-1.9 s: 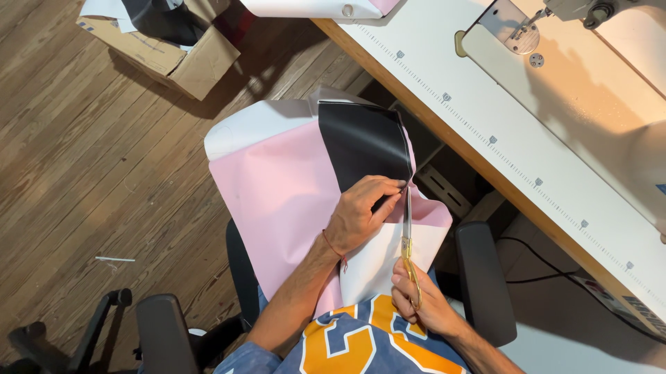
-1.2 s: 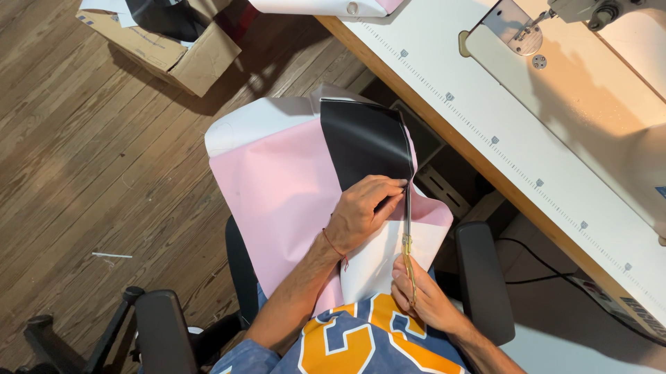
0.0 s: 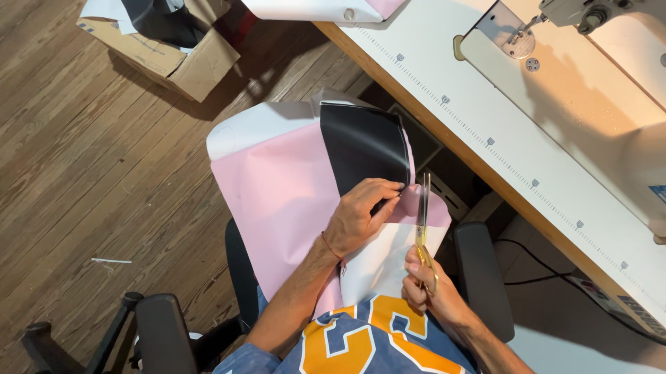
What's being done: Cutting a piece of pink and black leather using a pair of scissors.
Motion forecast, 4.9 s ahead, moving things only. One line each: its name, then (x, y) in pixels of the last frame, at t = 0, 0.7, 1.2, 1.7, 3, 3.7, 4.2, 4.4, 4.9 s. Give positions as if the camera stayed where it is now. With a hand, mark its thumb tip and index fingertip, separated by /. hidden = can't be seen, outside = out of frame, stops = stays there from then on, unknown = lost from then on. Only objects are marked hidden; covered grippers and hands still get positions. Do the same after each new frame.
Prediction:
gold-handled scissors: (421, 236) (406, 244) (402, 243) (402, 240) (407, 238) (420, 225) (419, 212) (408, 216) (390, 222)
left hand: (396, 204)/(397, 197) (397, 203)/(401, 193) (398, 203)/(400, 194) (395, 201)/(397, 192) (390, 196)/(393, 193) (391, 199)/(399, 180) (394, 202)/(392, 181) (348, 174)/(333, 137) outside
right hand: (409, 264)/(414, 272) (399, 269)/(396, 279) (395, 267)/(391, 277) (393, 268)/(397, 275) (402, 266)/(398, 272) (432, 244)/(420, 258) (425, 223)/(417, 239) (415, 225)/(409, 241) (393, 225)/(389, 235)

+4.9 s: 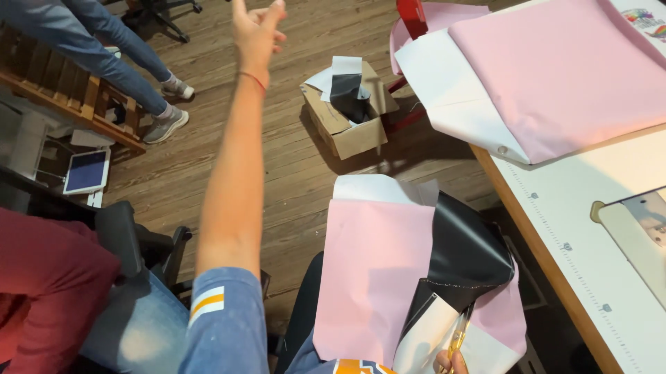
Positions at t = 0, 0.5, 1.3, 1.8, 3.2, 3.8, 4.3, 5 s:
gold-handled scissors: (457, 340) (461, 340) (455, 340) (469, 340) (468, 335) (469, 334) (473, 335) (465, 336)
left hand: (281, 7)/outside (253, 43)/outside (390, 114)/(375, 115) (504, 284)/(491, 267) (487, 288)/(493, 281) stops
right hand: (460, 345)/(450, 353) (461, 353)/(449, 354) (463, 355)/(437, 366) (474, 361)/(449, 370) (450, 358)/(441, 364) (454, 360)/(449, 364) (460, 360)/(453, 363) (445, 359)/(438, 357)

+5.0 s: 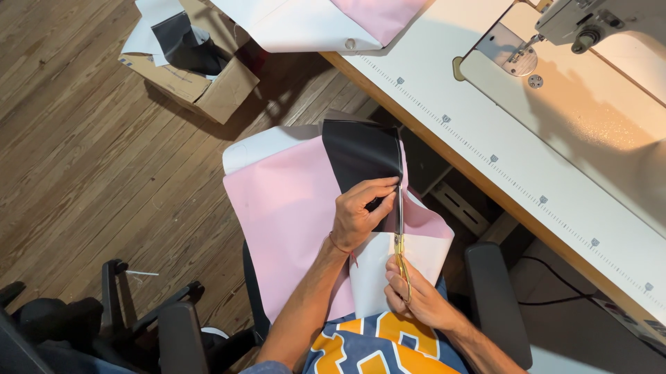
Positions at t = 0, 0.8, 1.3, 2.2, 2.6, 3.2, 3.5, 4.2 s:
gold-handled scissors: (400, 244) (400, 246) (465, 215) (457, 220) (431, 220) (446, 222) (532, 265) (403, 275)
pink, black and white leather piece: (331, 213) (330, 214) (335, 219) (335, 212) (337, 218) (337, 214) (336, 225) (340, 225)
left hand: (394, 199)/(394, 191) (390, 197)/(389, 192) (388, 192)/(389, 195) (373, 219)/(375, 218) (389, 218)/(391, 214) (385, 213)/(388, 212) (395, 216)/(393, 216) (402, 217)/(405, 209)
right hand: (391, 274)/(385, 275) (391, 277)/(392, 281) (406, 228)/(422, 195) (411, 224)/(423, 209) (404, 228)/(427, 213) (419, 216)/(442, 216) (460, 261)/(476, 252) (399, 299)/(389, 309)

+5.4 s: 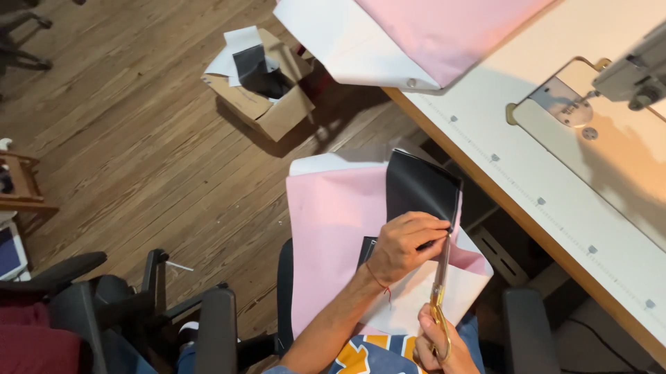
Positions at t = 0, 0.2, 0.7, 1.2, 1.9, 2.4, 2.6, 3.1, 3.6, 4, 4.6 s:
gold-handled scissors: (437, 296) (438, 294) (462, 313) (501, 278) (505, 297) (507, 296) (520, 280) (542, 255) (466, 333) (440, 290) (438, 283)
pink, black and white leather piece: (381, 241) (379, 239) (378, 238) (379, 247) (390, 244) (388, 248) (389, 234) (392, 227) (388, 223) (390, 229) (389, 229)
left hand: (442, 241)/(445, 235) (441, 240)/(444, 236) (437, 238)/(439, 235) (441, 249)/(440, 248) (114, 52)/outside (347, 165)/(340, 144) (452, 263)/(453, 230) (452, 232)/(450, 230) (450, 231)/(452, 228) stops
right hand: (423, 315)/(419, 324) (424, 317)/(422, 324) (449, 329)/(444, 322) (456, 263)/(485, 266) (457, 274)/(482, 282) (452, 270)/(482, 276) (456, 264)/(484, 265) (464, 242)/(504, 252) (458, 330)/(447, 337) (436, 313)/(422, 323) (423, 307)/(414, 311)

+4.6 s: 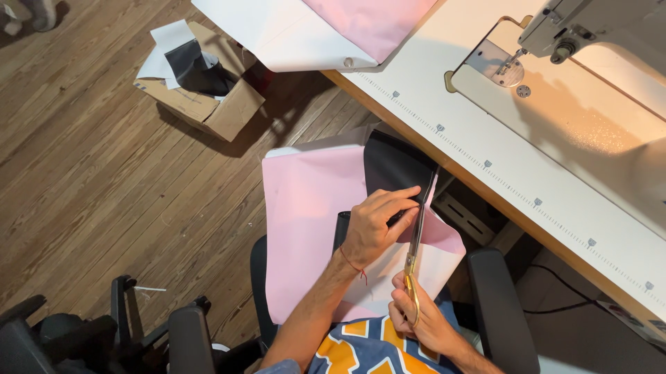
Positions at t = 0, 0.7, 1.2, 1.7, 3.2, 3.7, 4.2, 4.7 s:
gold-handled scissors: (411, 263) (406, 264) (409, 264) (475, 243) (474, 246) (425, 139) (374, 130) (434, 260)
pink, black and white leather piece: (354, 221) (353, 222) (353, 220) (356, 226) (346, 247) (342, 232) (348, 224) (338, 229)
left hand: (415, 211)/(415, 205) (414, 210)/(414, 204) (412, 210)/(413, 204) (403, 215)/(410, 206) (393, 243)/(398, 234) (390, 286)/(397, 276) (415, 225)/(409, 228) (406, 209)/(404, 203)
right hand: (400, 289)/(393, 294) (401, 290)/(382, 285) (397, 289)/(392, 298) (421, 251)/(457, 223) (431, 250)/(448, 217) (363, 153)/(406, 120) (348, 135)/(374, 117) (447, 282)/(425, 299)

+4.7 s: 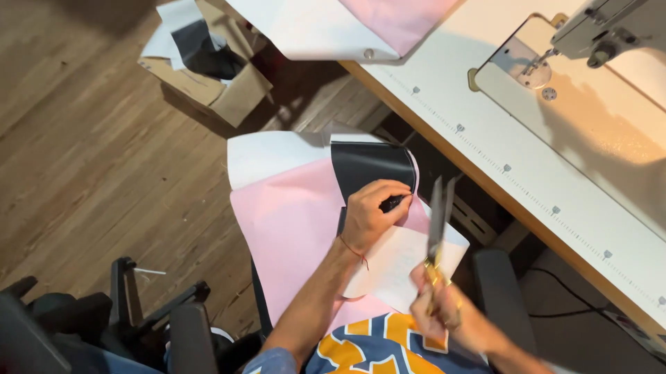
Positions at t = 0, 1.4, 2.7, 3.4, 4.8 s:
gold-handled scissors: (434, 255) (409, 266) (479, 209) (432, 302) (411, 284)
left hand: (408, 202)/(406, 195) (413, 210)/(413, 201) (408, 210)/(408, 210) (405, 221)/(404, 214) (408, 224)/(407, 215)
right hand: (447, 277)/(423, 292) (399, 292)/(388, 298) (414, 219)/(449, 222) (426, 308)/(422, 323) (396, 312)/(394, 321)

